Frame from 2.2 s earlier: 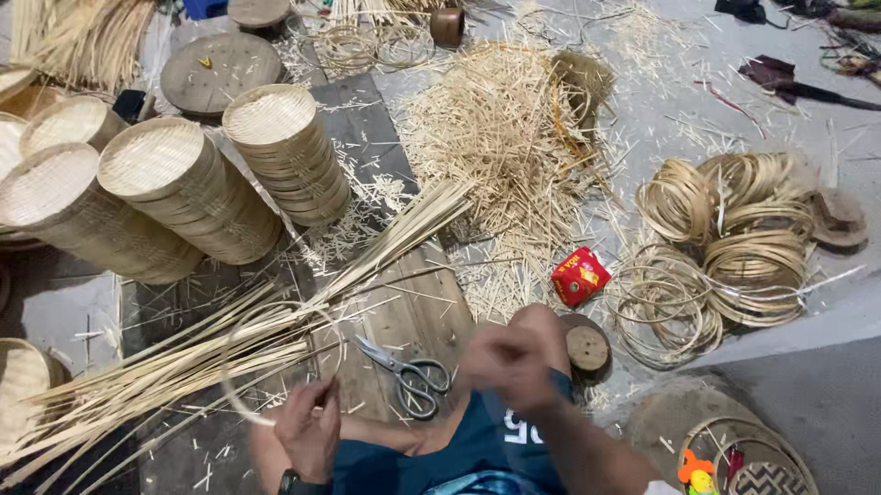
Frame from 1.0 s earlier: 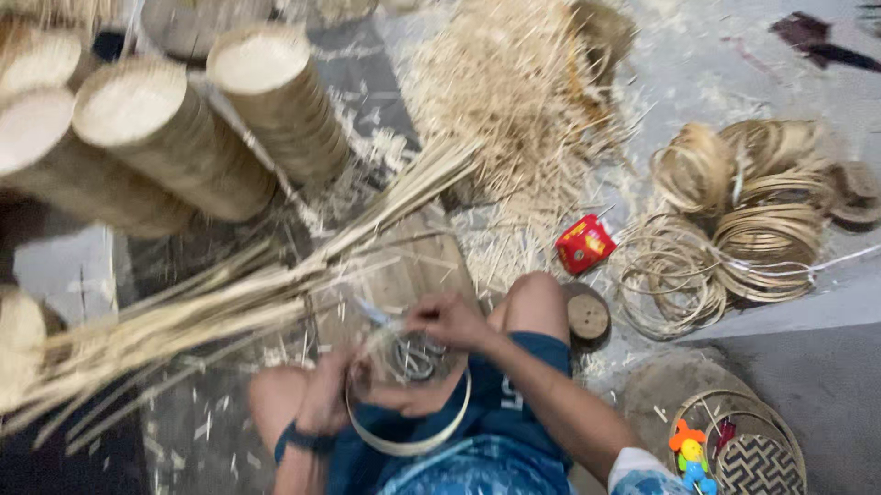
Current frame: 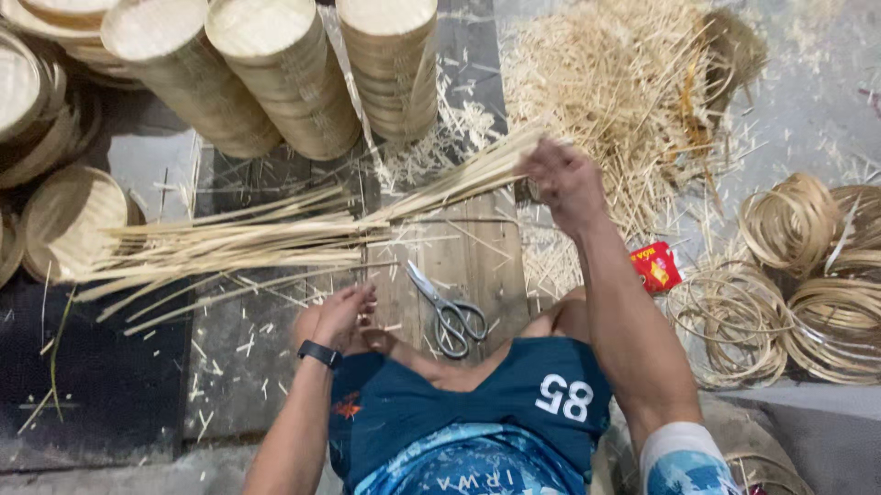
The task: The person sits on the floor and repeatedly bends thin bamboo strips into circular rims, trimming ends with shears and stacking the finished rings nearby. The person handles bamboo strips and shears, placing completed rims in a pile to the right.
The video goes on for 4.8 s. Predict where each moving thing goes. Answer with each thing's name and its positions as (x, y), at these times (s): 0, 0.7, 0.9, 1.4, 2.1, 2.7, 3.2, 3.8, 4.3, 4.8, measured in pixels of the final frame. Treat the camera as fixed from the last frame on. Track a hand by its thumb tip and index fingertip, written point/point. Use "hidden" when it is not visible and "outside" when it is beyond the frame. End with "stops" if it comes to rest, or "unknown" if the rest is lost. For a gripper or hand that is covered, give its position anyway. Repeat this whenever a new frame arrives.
bamboo strip rim: hidden hidden hidden (355, 331) (439, 320) (376, 373) (374, 381) (366, 370) (372, 286) (424, 310)
left hand: (369, 288)/(374, 294) (352, 271)/(353, 270) (382, 259)/(388, 252) (480, 303)/(481, 290) (262, 317)/(248, 309) (364, 330)/(371, 346) (386, 345)/(387, 359) (386, 347)/(381, 364) (362, 319)/(375, 319) (392, 337)/(404, 345)
right hand: (540, 147)/(530, 153) (505, 313)/(502, 320) (503, 308)/(500, 309) (490, 306)/(486, 300) (598, 255)/(619, 239) (412, 345)/(381, 339) (393, 356)/(384, 339) (386, 344)/(390, 325) (426, 318)/(426, 316) (410, 309)/(414, 310)

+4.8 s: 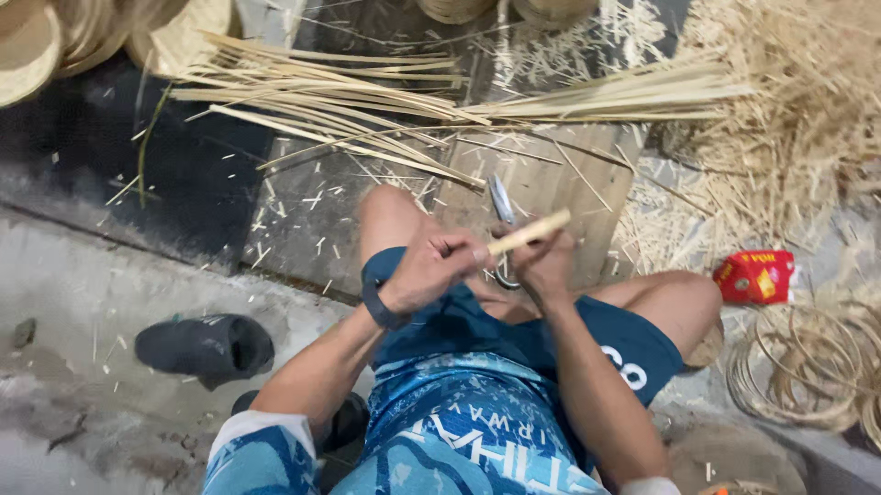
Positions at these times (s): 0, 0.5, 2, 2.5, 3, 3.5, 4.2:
bamboo strip rim: (523, 235) (481, 206) (572, 292) (505, 201) (570, 269) (562, 233) (485, 300)
left hand: (481, 253)/(489, 265) (486, 248)/(496, 241) (516, 313)/(525, 313) (493, 258)/(487, 257) (523, 285)/(540, 271) (516, 250)/(517, 229) (448, 272)/(451, 274)
right hand: (506, 226)/(508, 227) (521, 244)/(536, 233) (523, 244)/(515, 246) (510, 281)/(508, 268) (511, 254)/(513, 246) (521, 249)/(510, 243) (467, 272)/(469, 260)

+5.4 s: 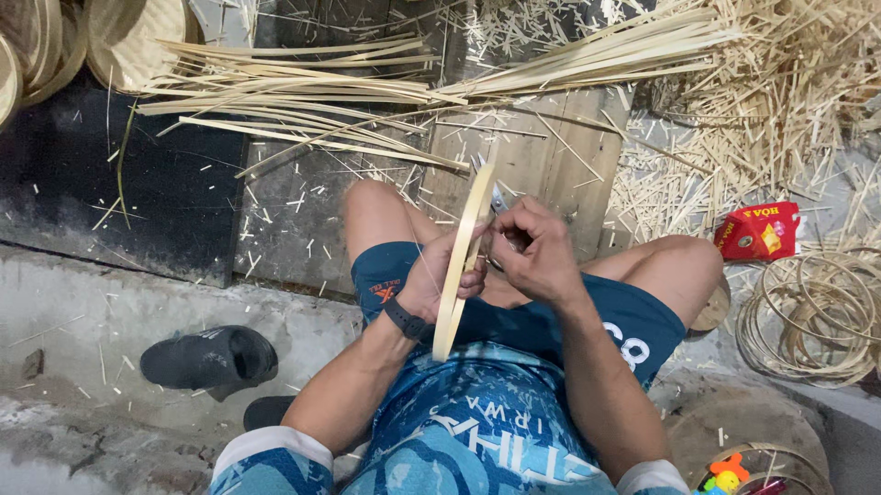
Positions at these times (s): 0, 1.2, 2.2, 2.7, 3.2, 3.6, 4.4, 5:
bamboo strip rim: (464, 261) (462, 241) (448, 177) (447, 190) (453, 244) (470, 262) (455, 252) (404, 223)
left hand: (473, 226)/(479, 247) (420, 253)/(429, 243) (451, 251)/(445, 225) (458, 245)/(445, 226) (461, 247)/(451, 221) (432, 230)/(430, 202) (460, 243)/(464, 229) (464, 230)/(469, 227)
right hand: (492, 236)/(498, 234) (436, 276)/(451, 298) (474, 253)/(480, 218) (491, 239)/(490, 215) (480, 243)/(484, 231) (523, 220)/(527, 215) (472, 236)/(471, 221) (491, 228)/(486, 221)

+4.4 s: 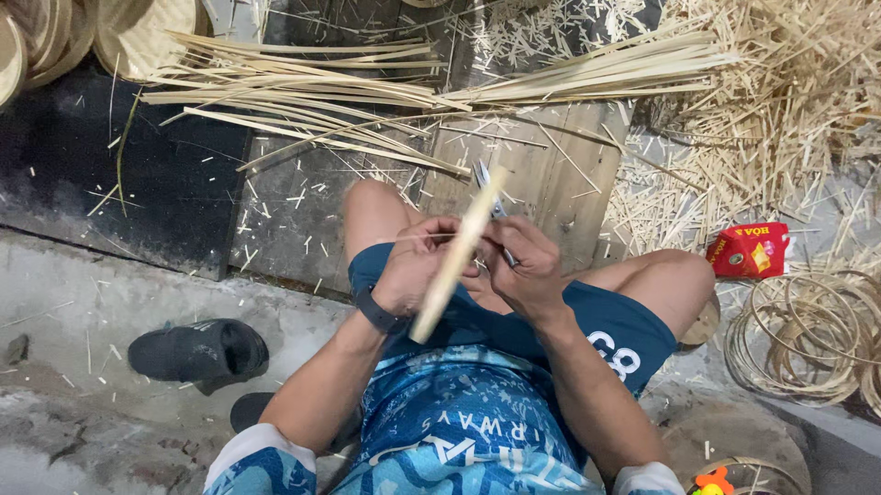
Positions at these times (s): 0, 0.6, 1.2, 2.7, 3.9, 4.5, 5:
bamboo strip rim: (457, 256) (408, 224) (417, 259) (423, 260) (400, 222) (480, 181) (528, 241)
left hand: (462, 247)/(466, 233) (466, 235)/(472, 231) (472, 239)/(479, 242) (470, 227)/(484, 237) (465, 202)/(481, 225) (452, 205)/(454, 218) (494, 293)/(471, 253)
right hand: (475, 240)/(475, 226) (493, 234)/(488, 226) (488, 242)/(486, 241) (493, 259)/(500, 245) (521, 238)/(522, 241) (457, 269)/(469, 277) (594, 284)/(594, 225)

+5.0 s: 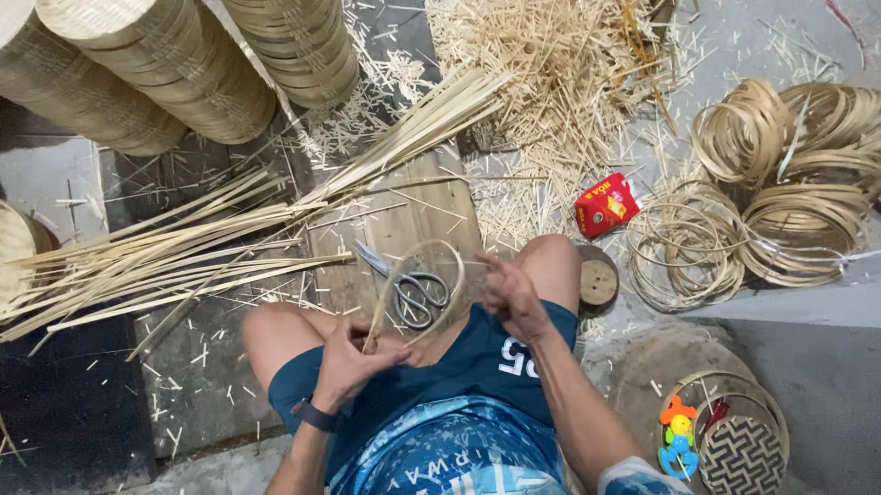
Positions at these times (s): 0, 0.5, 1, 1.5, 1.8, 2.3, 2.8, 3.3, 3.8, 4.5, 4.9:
bamboo strip rim: (417, 296) (447, 318) hidden hidden hidden hidden hidden hidden hidden hidden hidden
bamboo strip rim: hidden hidden hidden hidden (285, 317) (389, 279) (254, 305) (273, 321) (261, 332) (264, 340) (274, 312)
left hand: (407, 354)/(375, 329) (426, 375)/(421, 353) (314, 311)/(304, 306) (268, 269)/(271, 264) (286, 311)/(287, 306) (243, 367)/(242, 366) (138, 361)/(134, 353) (206, 319)/(220, 313) (269, 309)/(276, 311) (281, 321)/(288, 323) (256, 305)/(264, 313)
right hand: (476, 307)/(461, 259) (475, 275)/(478, 275) (592, 160)/(587, 164) (442, 225)/(433, 233) (425, 219)/(433, 212) (495, 210)/(508, 197) (371, 245)/(374, 224) (315, 272)/(302, 258) (296, 309)/(257, 317) (295, 317)/(279, 309) (304, 277)/(291, 266)

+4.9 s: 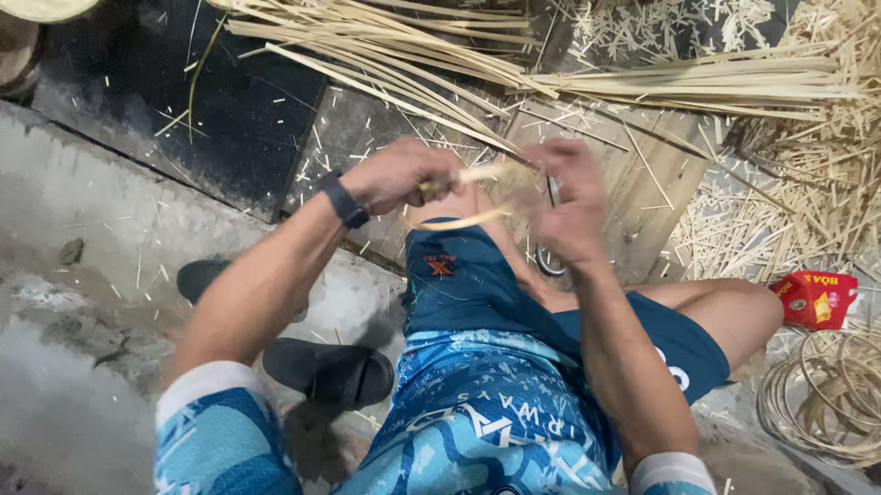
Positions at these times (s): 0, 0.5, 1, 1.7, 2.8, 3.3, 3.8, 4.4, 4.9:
bamboo strip rim: (471, 197) (491, 177) (511, 150) (523, 165) (560, 185) (595, 237) (599, 187) (582, 172) (603, 193)
left hand: (452, 174)/(454, 187) (421, 158)/(433, 168) (476, 191)/(488, 194) (485, 197)/(498, 203) (531, 209)/(535, 222) (542, 255)/(553, 247) (536, 221)/(538, 230) (535, 201)/(545, 197) (539, 216)/(549, 211)
right hand: (531, 186)/(527, 166) (580, 198)/(573, 187) (536, 216)/(537, 217) (546, 220)/(547, 222) (561, 242)/(561, 242) (545, 208)/(541, 212) (568, 228)/(573, 226) (566, 234)/(566, 228) (569, 198)/(558, 200)

